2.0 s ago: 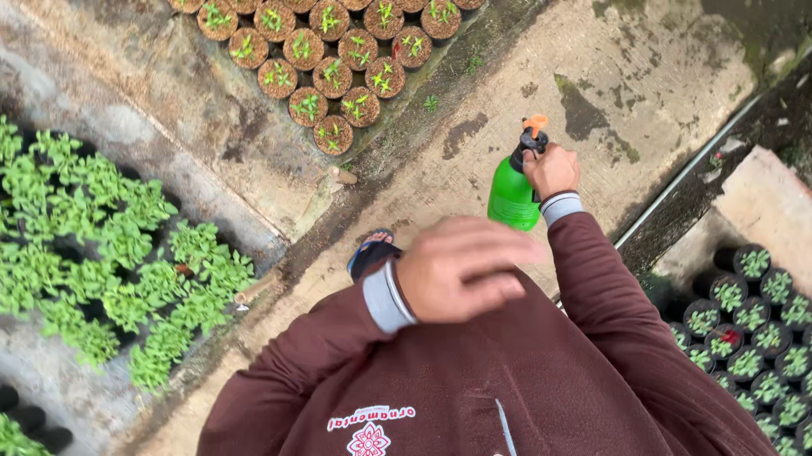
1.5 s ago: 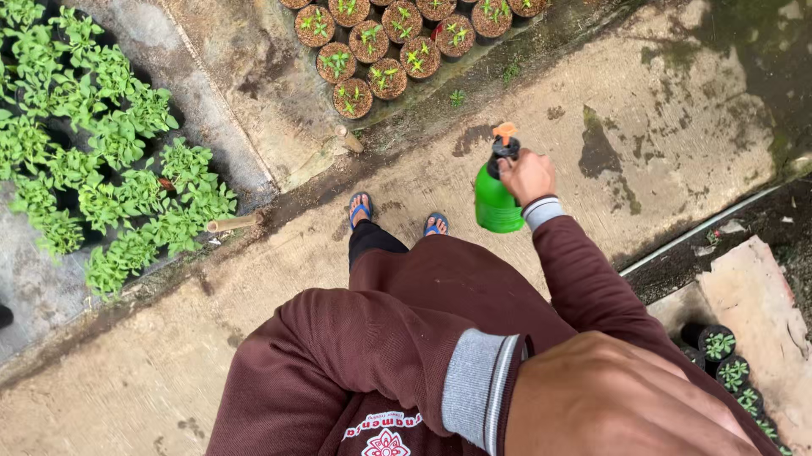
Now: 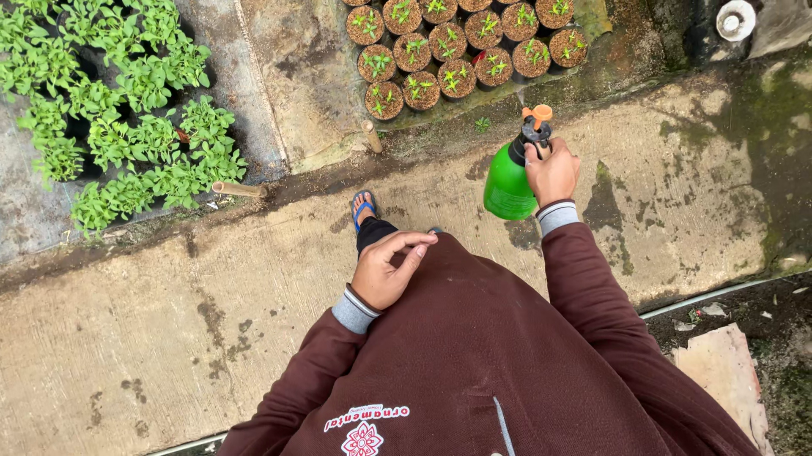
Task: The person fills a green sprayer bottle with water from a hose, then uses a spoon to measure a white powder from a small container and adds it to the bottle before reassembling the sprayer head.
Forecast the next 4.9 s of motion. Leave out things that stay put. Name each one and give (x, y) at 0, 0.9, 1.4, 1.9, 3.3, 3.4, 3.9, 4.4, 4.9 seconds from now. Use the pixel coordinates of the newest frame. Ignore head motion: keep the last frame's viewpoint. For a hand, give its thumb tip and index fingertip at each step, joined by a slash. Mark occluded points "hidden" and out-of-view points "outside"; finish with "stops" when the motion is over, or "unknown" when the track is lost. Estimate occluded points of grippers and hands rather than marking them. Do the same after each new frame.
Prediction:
green pump sprayer bottle: (514, 175) (486, 207) (410, 226) (407, 217) outside outside outside outside outside
left hand: (423, 250)/(430, 239) (324, 300)/(329, 287) (195, 383)/(201, 371) (139, 402)/(145, 388) (123, 137)/(131, 127) (124, 137)/(132, 127) (129, 145)/(136, 135) (138, 150)/(144, 140) (145, 148)/(152, 139)
right hand: (528, 149)/(544, 151) (491, 182)/(509, 181) (435, 191)/(448, 199) (432, 179)/(456, 186) outside outside outside outside outside

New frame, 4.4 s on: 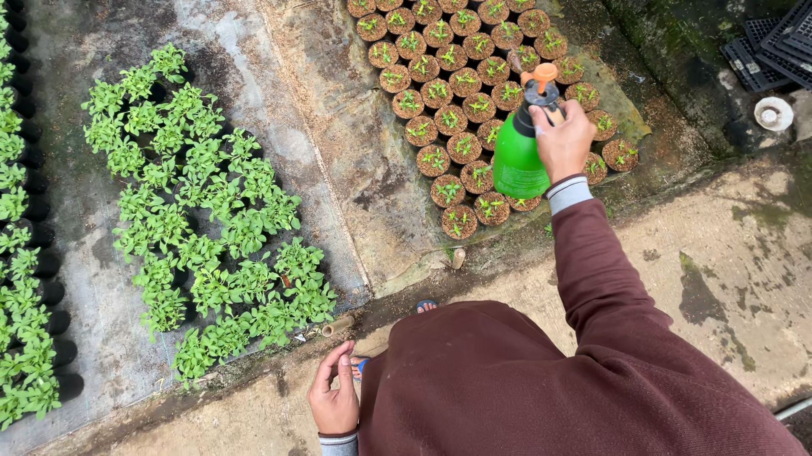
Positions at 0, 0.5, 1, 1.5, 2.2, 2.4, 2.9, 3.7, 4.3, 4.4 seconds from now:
green pump sprayer bottle: (523, 149) (511, 161) (506, 185) (510, 196) (509, 227) (523, 227) (524, 233) (509, 225) stops
left hand: (345, 357)/(346, 344) (357, 358)/(358, 346) (358, 367)/(360, 356) (364, 366)/(364, 355) (366, 367)/(368, 355) (368, 366)/(368, 355) (370, 359)/(371, 348) unknown
right hand: (534, 109)/(554, 114) (518, 127)/(537, 132) (514, 152)/(533, 156) (516, 165)/(536, 168) (513, 195)/(530, 195) (538, 190)/(553, 195) (530, 199)/(548, 202) (512, 190)/(531, 191) (517, 193)/(534, 196) (522, 192)/(541, 194)

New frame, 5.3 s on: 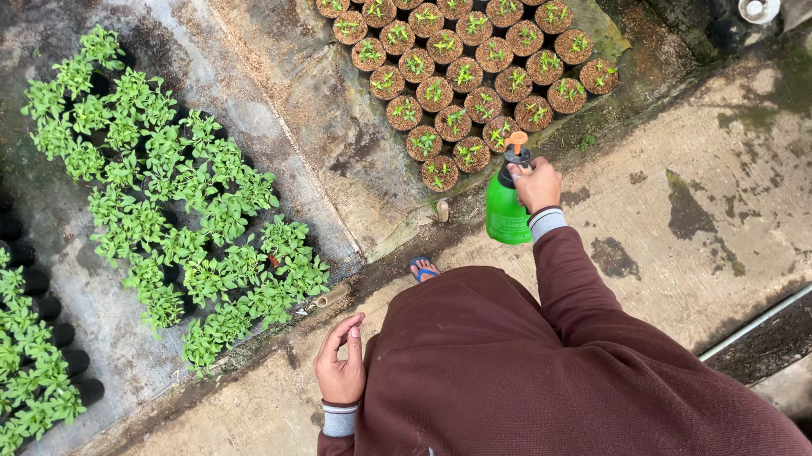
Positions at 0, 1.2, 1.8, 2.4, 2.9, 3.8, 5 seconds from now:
green pump sprayer bottle: (509, 200) (527, 336) (566, 368) (631, 390) (686, 394) (632, 420) (576, 331)
left hand: (355, 328)/(357, 316) outside outside outside outside outside outside
right hand: (511, 166)/(527, 169) (536, 321)/(552, 321) (576, 348)/(587, 356) (644, 366)/(652, 372) (706, 375)/(711, 378) (628, 400)/(638, 390) (587, 320)/(598, 322)

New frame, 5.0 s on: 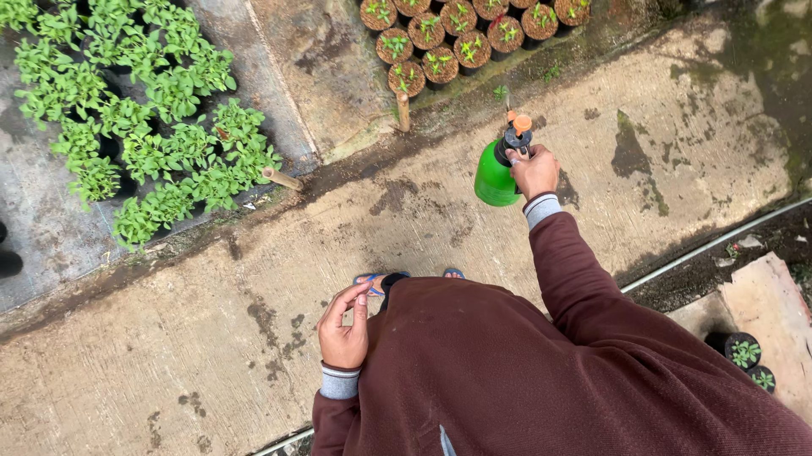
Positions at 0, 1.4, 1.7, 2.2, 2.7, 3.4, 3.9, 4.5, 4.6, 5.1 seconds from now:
green pump sprayer bottle: (499, 167) (480, 127) (493, 117) (471, 86) (439, 55) outside (468, 2) (483, 41) (482, 49) (462, 108)
left hand: (362, 295)/(364, 284) (275, 242)/(279, 232) (286, 233)/(289, 224) (296, 222)/(298, 212) (306, 202)/(307, 194) (322, 186)/(322, 178) (326, 182)/(325, 173) (319, 192)/(319, 183) (315, 197)/(315, 187) (279, 249)/(282, 239)
right hand: (509, 153)/(519, 160) (500, 85)/(510, 98) (512, 78)/(523, 90) (481, 47)/(489, 58) (441, 19)/(452, 32) outside outside (495, 1)/(506, 15) (493, 9)/(504, 22) (473, 72)/(483, 84)

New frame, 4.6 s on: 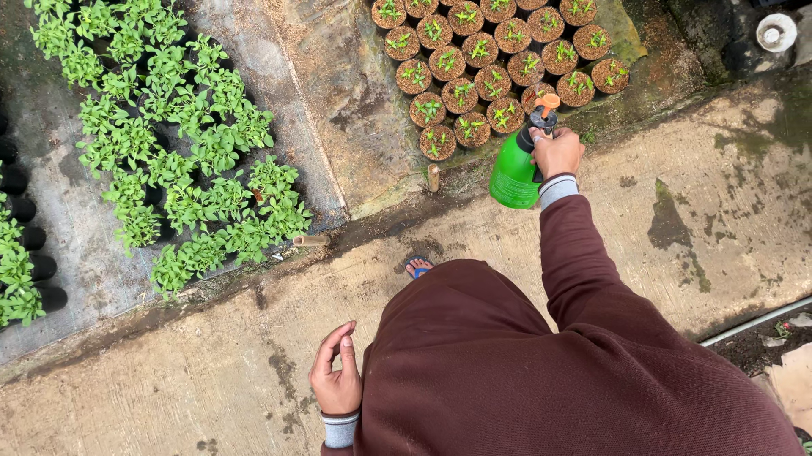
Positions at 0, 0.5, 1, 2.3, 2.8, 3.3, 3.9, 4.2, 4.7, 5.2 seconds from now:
green pump sprayer bottle: (519, 163) (497, 224) (486, 273) (412, 231) (284, 219) (70, 329) outside outside outside outside
left hand: (346, 338)/(347, 325) (308, 390)/(311, 377) (270, 439)/(274, 425) outside outside/(121, 455) outside outside outside outside outside
right hand: (533, 130)/(543, 140) (510, 193)/(519, 204) (500, 238)/(511, 252) (441, 201)/(447, 213) (283, 174)/(282, 182) (47, 314)/(58, 306) outside outside outside outside

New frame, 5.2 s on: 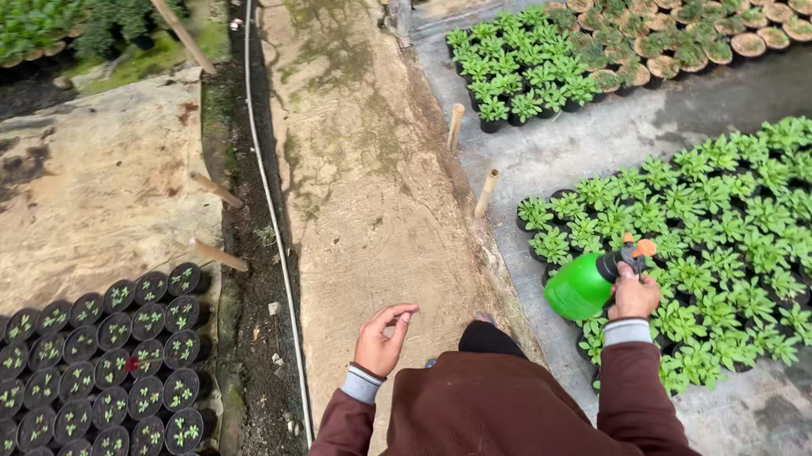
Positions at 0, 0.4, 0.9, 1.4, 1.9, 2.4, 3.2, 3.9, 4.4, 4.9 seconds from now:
green pump sprayer bottle: (587, 281) (555, 200) (538, 89) (497, 35) (487, 8) outside outside outside outside outside
left hand: (405, 316)/(410, 309) (386, 203)/(390, 199) (353, 105)/(358, 105) (318, 14)/(322, 15) outside outside outside outside outside outside
right hand: (620, 260)/(629, 269) (583, 178)/(586, 187) (574, 62)/(575, 72) (528, 5)/(530, 13) outside outside outside outside outside outside

